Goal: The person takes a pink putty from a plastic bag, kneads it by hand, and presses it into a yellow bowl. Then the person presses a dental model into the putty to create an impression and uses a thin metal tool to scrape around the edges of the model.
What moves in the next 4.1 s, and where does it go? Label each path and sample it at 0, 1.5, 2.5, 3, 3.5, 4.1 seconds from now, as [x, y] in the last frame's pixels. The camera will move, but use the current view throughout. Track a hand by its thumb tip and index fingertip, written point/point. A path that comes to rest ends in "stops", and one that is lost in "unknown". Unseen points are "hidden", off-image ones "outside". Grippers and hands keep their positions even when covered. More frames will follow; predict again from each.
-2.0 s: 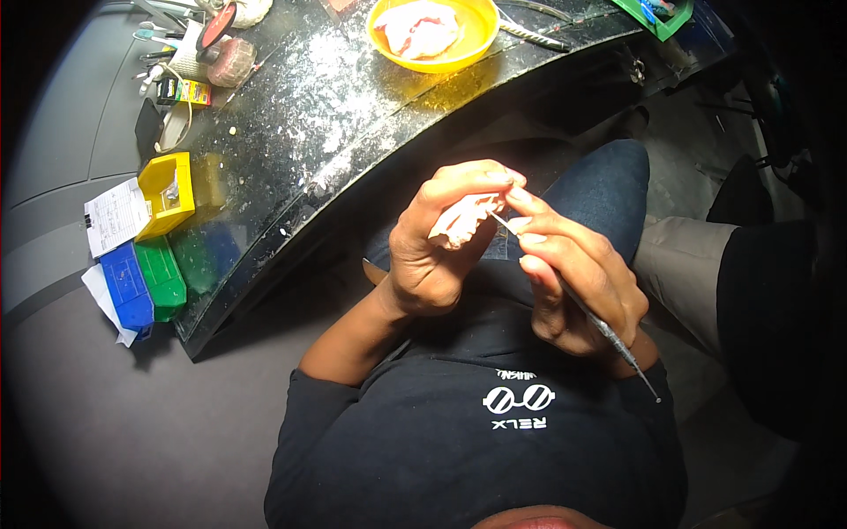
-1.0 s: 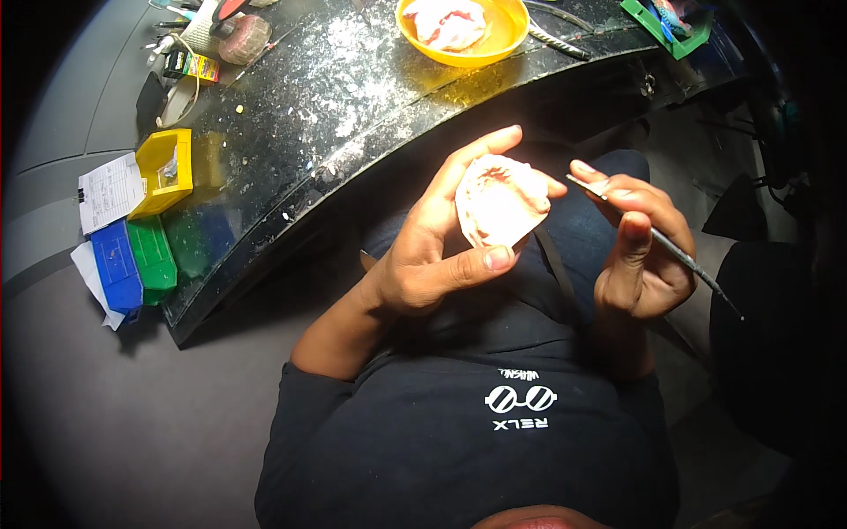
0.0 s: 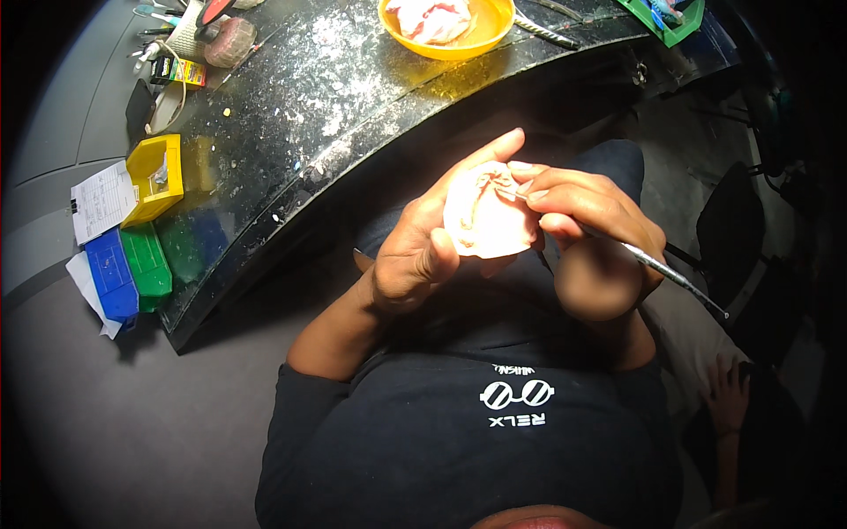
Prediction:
pale peach plaster dental model: [488, 212] [456, 195] [426, 202] [423, 208] [452, 215] [428, 212]
thin metal carving tool: [625, 247] [654, 191] [581, 187] [577, 276] [610, 304] outside
left hand: [436, 248]/[497, 145] [361, 143]/[502, 139] [342, 164]/[476, 173] [351, 200]/[485, 196] [417, 206]/[492, 222] [374, 209]/[466, 201]
right hand: [541, 216]/[540, 196] [624, 177]/[594, 170] [498, 192]/[494, 160] [485, 237]/[473, 218] [507, 252]/[495, 235] [595, 39]/[621, 62]

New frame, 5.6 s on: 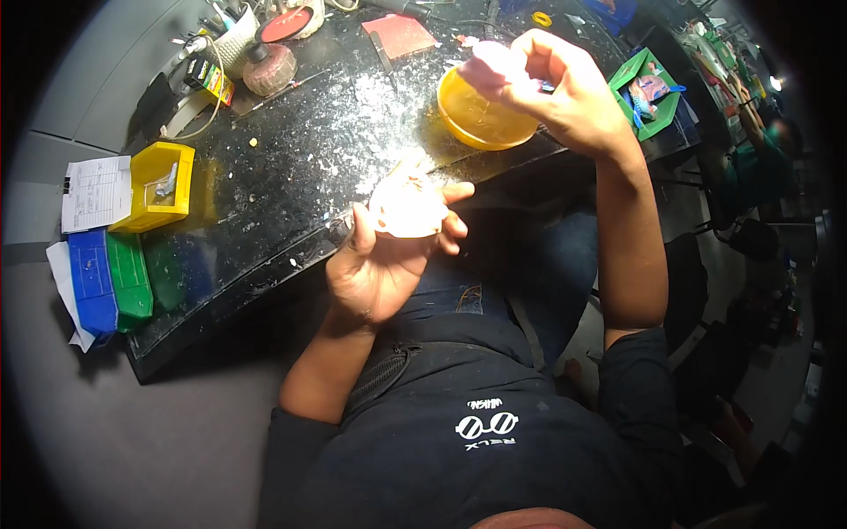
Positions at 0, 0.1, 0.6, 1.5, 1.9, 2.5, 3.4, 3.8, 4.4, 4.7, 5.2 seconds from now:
pale peach plaster dental model: [408, 202] [409, 204] [410, 196] [469, 100] [482, 102] [494, 93] [425, 69] [404, 84] [371, 101] stops
pink putty impression: [495, 69] [504, 56] [512, 73] [515, 83] [528, 88] [536, 88] [431, 25] [412, 39] [380, 62] [376, 66] [379, 71]
orange-brown dental cast: hidden hidden hidden [642, 99] [642, 99] [642, 99] [642, 99] [642, 99] [642, 99] [642, 99] [656, 85]
left hand: [347, 200]/[421, 156] [364, 221]/[410, 152] [445, 238]/[391, 141] [481, 139]/[451, 65] [499, 149]/[475, 69] [505, 152]/[501, 70] [349, 48]/[419, 16] [326, 70]/[392, 30] [318, 89]/[362, 46] [321, 93]/[358, 49] [324, 97]/[362, 51]
right hand: [503, 93]/[506, 71] [504, 76]/[510, 63] [518, 64]/[507, 54] [520, 127]/[513, 69] [534, 139]/[521, 75] [541, 134]/[523, 72] [543, 86]/[553, 50] [535, 92]/[538, 43] [648, 104]/[655, 96] [668, 98]/[674, 93] [633, 96]/[649, 100]

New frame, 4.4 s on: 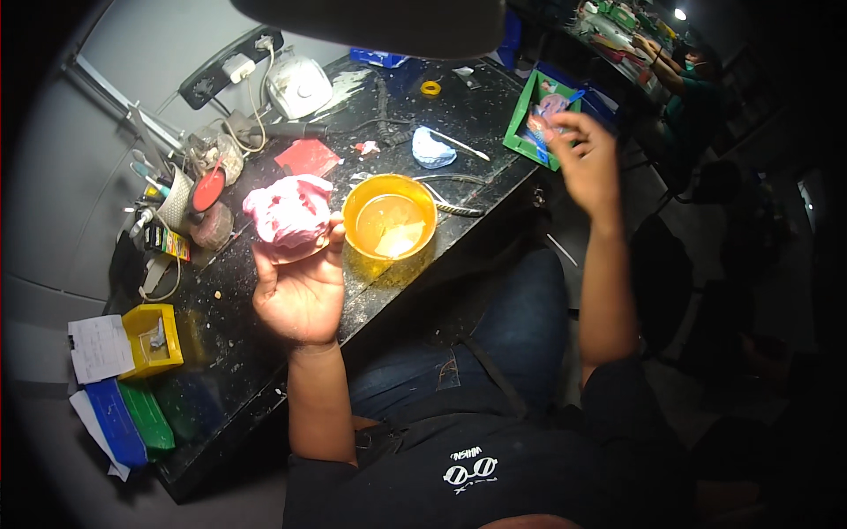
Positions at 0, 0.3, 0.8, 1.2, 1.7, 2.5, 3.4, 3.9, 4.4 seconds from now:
pale peach plaster dental model: [291, 250] [289, 251] [293, 252] [296, 252] [297, 254] [319, 253] [318, 252] [317, 251] [309, 254]
pink putty impression: [288, 210] [288, 213] [291, 216] [293, 216] [294, 219] [308, 214] [308, 213] [308, 212] [299, 215]
blue dental model: hidden hidden hidden hidden hidden hidden [530, 120] [546, 101] [539, 231]
orange-brown dental cast: [537, 124] [537, 124] [547, 105] [554, 90] hidden hidden hidden [528, 118] [528, 118]
left hand: [247, 254]/[269, 203] [251, 255]/[267, 206] [253, 259]/[271, 207] [250, 256]/[274, 208] [252, 261]/[275, 212] [258, 266]/[287, 205] unknown
right hand: [544, 134]/[548, 121] [569, 110]/[573, 100] [534, 126]/[551, 122] [554, 102]/[560, 94] [536, 134]/[536, 121] [535, 122]/[550, 121] [526, 131]/[537, 118] [556, 95]/[552, 96] [545, 236]/[531, 208]

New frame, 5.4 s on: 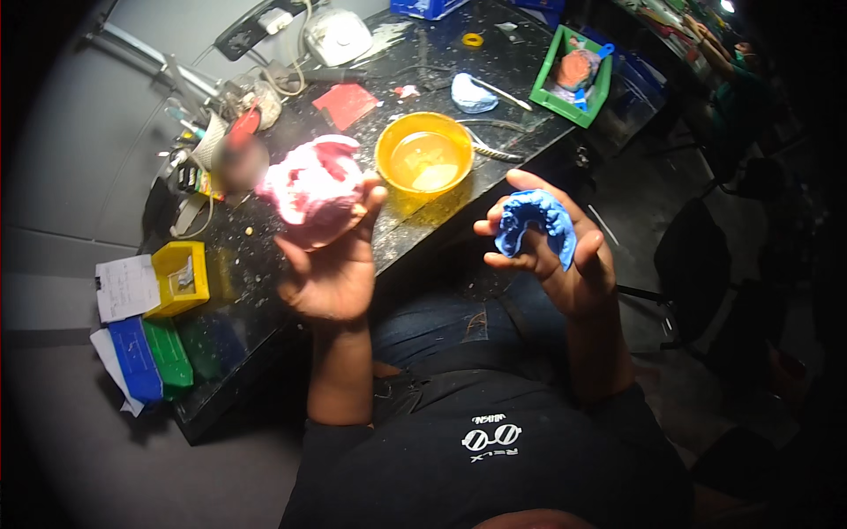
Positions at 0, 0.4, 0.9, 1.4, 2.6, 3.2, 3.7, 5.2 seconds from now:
pale peach plaster dental model: [322, 234] [388, 284] [402, 303] [409, 303] [409, 300] [436, 282] [465, 263] [439, 152]
pink putty impression: [314, 188] [391, 234] [401, 248] [410, 246] [416, 247] [423, 254] [492, 258] [553, 224]
blue dental model: [536, 225] [485, 247] [439, 266] [440, 262] [445, 261] [449, 269] [503, 279] [564, 241]
left hand: [263, 253]/[292, 172] [359, 293]/[365, 190] [406, 298]/[375, 206] [409, 319]/[381, 204] [423, 307]/[379, 217] [409, 318]/[415, 195] [475, 292]/[451, 198] [552, 270]/[524, 189]
right hand: [612, 239]/[514, 178] [465, 323]/[507, 197] [430, 327]/[464, 219] [434, 334]/[464, 225] [443, 320]/[452, 245] [454, 313]/[467, 252] [484, 310]/[497, 210] [522, 271]/[590, 207]

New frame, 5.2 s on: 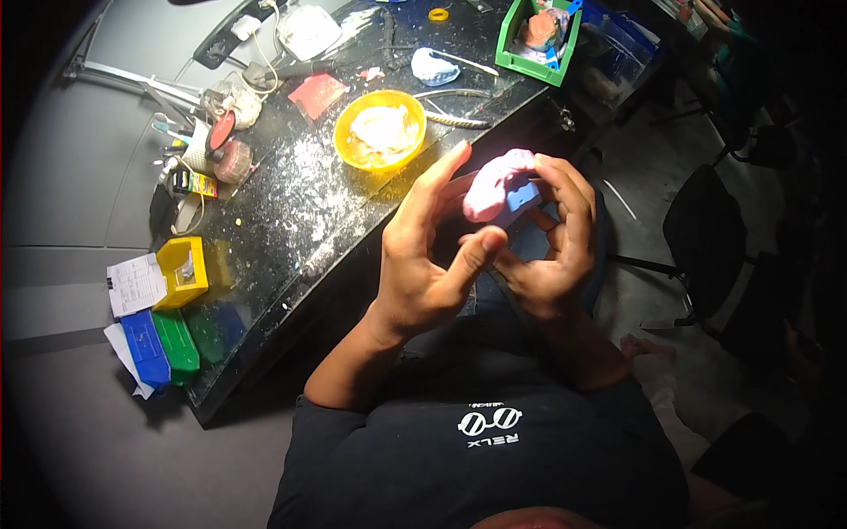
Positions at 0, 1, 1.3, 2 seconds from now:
pink putty impression: [495, 184] [461, 206] [349, 130] [358, 124]
blue dental model: [519, 202] [557, 199] [554, 207] [521, 204]
left hand: [500, 233]/[465, 153] [434, 203]/[442, 183] [330, 130]/[326, 111] [396, 177]/[375, 144]
right hand: [477, 238]/[543, 163] [610, 189]/[531, 171] [595, 243]/[548, 159] [536, 256]/[523, 161]

